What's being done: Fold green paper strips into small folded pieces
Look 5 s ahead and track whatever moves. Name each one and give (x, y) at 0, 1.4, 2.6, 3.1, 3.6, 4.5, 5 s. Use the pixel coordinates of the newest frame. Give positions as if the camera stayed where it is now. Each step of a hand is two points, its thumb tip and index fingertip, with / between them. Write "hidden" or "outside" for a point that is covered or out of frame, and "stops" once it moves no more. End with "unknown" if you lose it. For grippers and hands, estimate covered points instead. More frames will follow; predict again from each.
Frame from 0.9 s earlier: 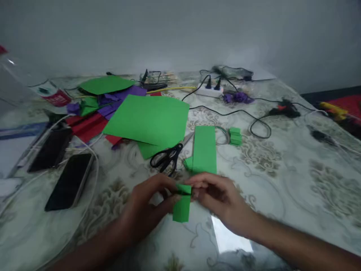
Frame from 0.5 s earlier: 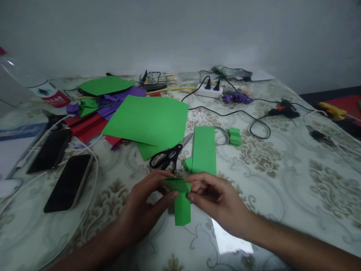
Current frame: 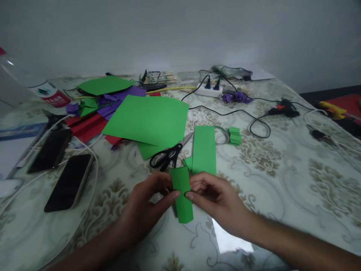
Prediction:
small folded green paper strip: (182, 195) (187, 209) (184, 201) (184, 204) (184, 205) (185, 208) (185, 210)
left hand: (177, 191)/(175, 188) (169, 202)/(184, 204) (178, 197)/(180, 196) (179, 197)/(182, 198) stops
right hand: (187, 196)/(187, 189) (188, 191)/(184, 187) (187, 197)/(184, 195) (187, 198)/(184, 198) stops

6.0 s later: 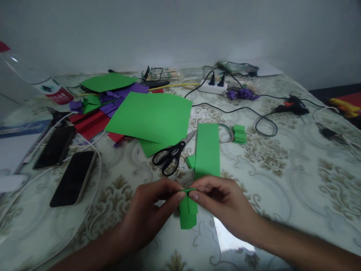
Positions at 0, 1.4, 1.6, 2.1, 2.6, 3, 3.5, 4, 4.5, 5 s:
small folded green paper strip: (188, 209) (188, 209) (188, 209) (188, 211) (188, 213) (190, 207) (190, 208) (191, 209) (189, 207) (188, 175)
right hand: (187, 194)/(188, 194) (190, 196)/(187, 197) (189, 197)/(186, 200) (189, 196)/(188, 198) (190, 197)/(189, 202) (191, 193)/(190, 196) (190, 195)/(190, 197) (189, 196)/(189, 199) (191, 200)/(189, 203) (194, 188)/(194, 167)

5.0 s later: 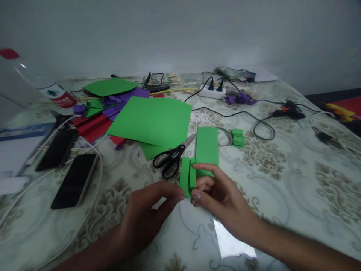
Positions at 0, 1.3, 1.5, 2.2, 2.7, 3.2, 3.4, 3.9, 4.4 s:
small folded green paper strip: (188, 178) (183, 208) (185, 210) (186, 200) (187, 188) (185, 187) (185, 188) (189, 197) (188, 197)
left hand: (177, 195)/(181, 196) (177, 194)/(184, 195) (180, 200)/(184, 201) (178, 200)/(188, 203) (186, 203)/(186, 196) (182, 198)/(175, 201) (179, 198)/(174, 187) (181, 199)/(180, 203) (182, 202)/(185, 186)
right hand: (193, 191)/(194, 170) (196, 195)/(191, 198) (196, 196)/(192, 198) (192, 194)/(197, 182) (190, 200)/(190, 195) (191, 197)/(195, 187) (192, 196)/(193, 186) (193, 194)/(194, 177) (191, 196)/(190, 189)

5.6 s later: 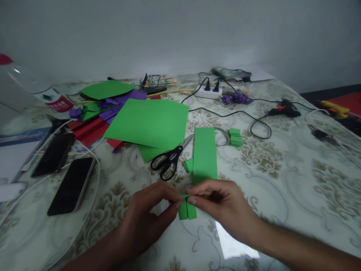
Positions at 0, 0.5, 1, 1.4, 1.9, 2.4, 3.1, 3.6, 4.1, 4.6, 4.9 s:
left hand: (178, 201)/(182, 205) (177, 199)/(180, 201) (180, 197)/(182, 195) (179, 197)/(181, 197) (180, 198)/(182, 199) (179, 198)/(182, 201) (181, 199)/(180, 199) (179, 196)/(179, 190) (182, 200)/(185, 199) (178, 198)/(179, 200) (180, 202)/(179, 202)
right hand: (186, 202)/(186, 194) (186, 200)/(186, 196) (186, 199)/(186, 193) (185, 198)/(184, 197) (185, 200)/(184, 201) (186, 200)/(184, 198) (189, 201)/(186, 204) (187, 200)/(186, 203) (187, 199)/(185, 200) (187, 201)/(188, 196) (186, 201)/(189, 196)

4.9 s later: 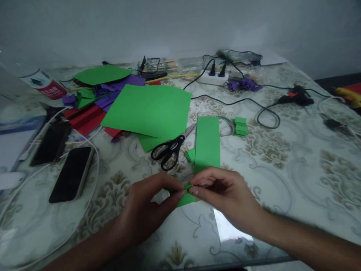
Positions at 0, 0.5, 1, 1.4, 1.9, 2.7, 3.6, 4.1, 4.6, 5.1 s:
right hand: (188, 191)/(191, 186) (190, 190)/(189, 187) (190, 190)/(190, 185) (189, 191)/(187, 185) (190, 191)/(188, 192) (193, 184)/(193, 176) (190, 192)/(187, 195) stops

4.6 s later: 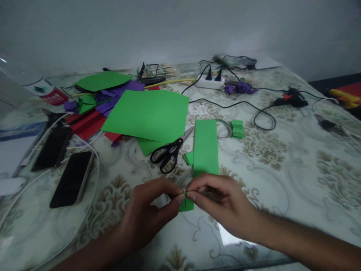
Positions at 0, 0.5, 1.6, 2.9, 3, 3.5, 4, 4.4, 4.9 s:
small folded green paper strip: (186, 202) (186, 202) (183, 199) (181, 197) (182, 196) (182, 193) (184, 191) (185, 194) (185, 195)
left hand: (182, 195)/(182, 199) (181, 193)/(182, 199) (176, 186)/(177, 193) (178, 189)/(181, 190) (179, 192)/(184, 191) (178, 190)/(182, 185) (177, 187)/(177, 193) (180, 189)/(181, 195) (179, 190)/(183, 196)
right hand: (187, 194)/(186, 197) (187, 193)/(186, 195) (188, 188)/(188, 191) (183, 195)/(185, 196) (184, 194)/(186, 195) (184, 191)/(188, 192) (186, 188)/(187, 189) (187, 190)/(187, 193) (188, 190)/(188, 194)

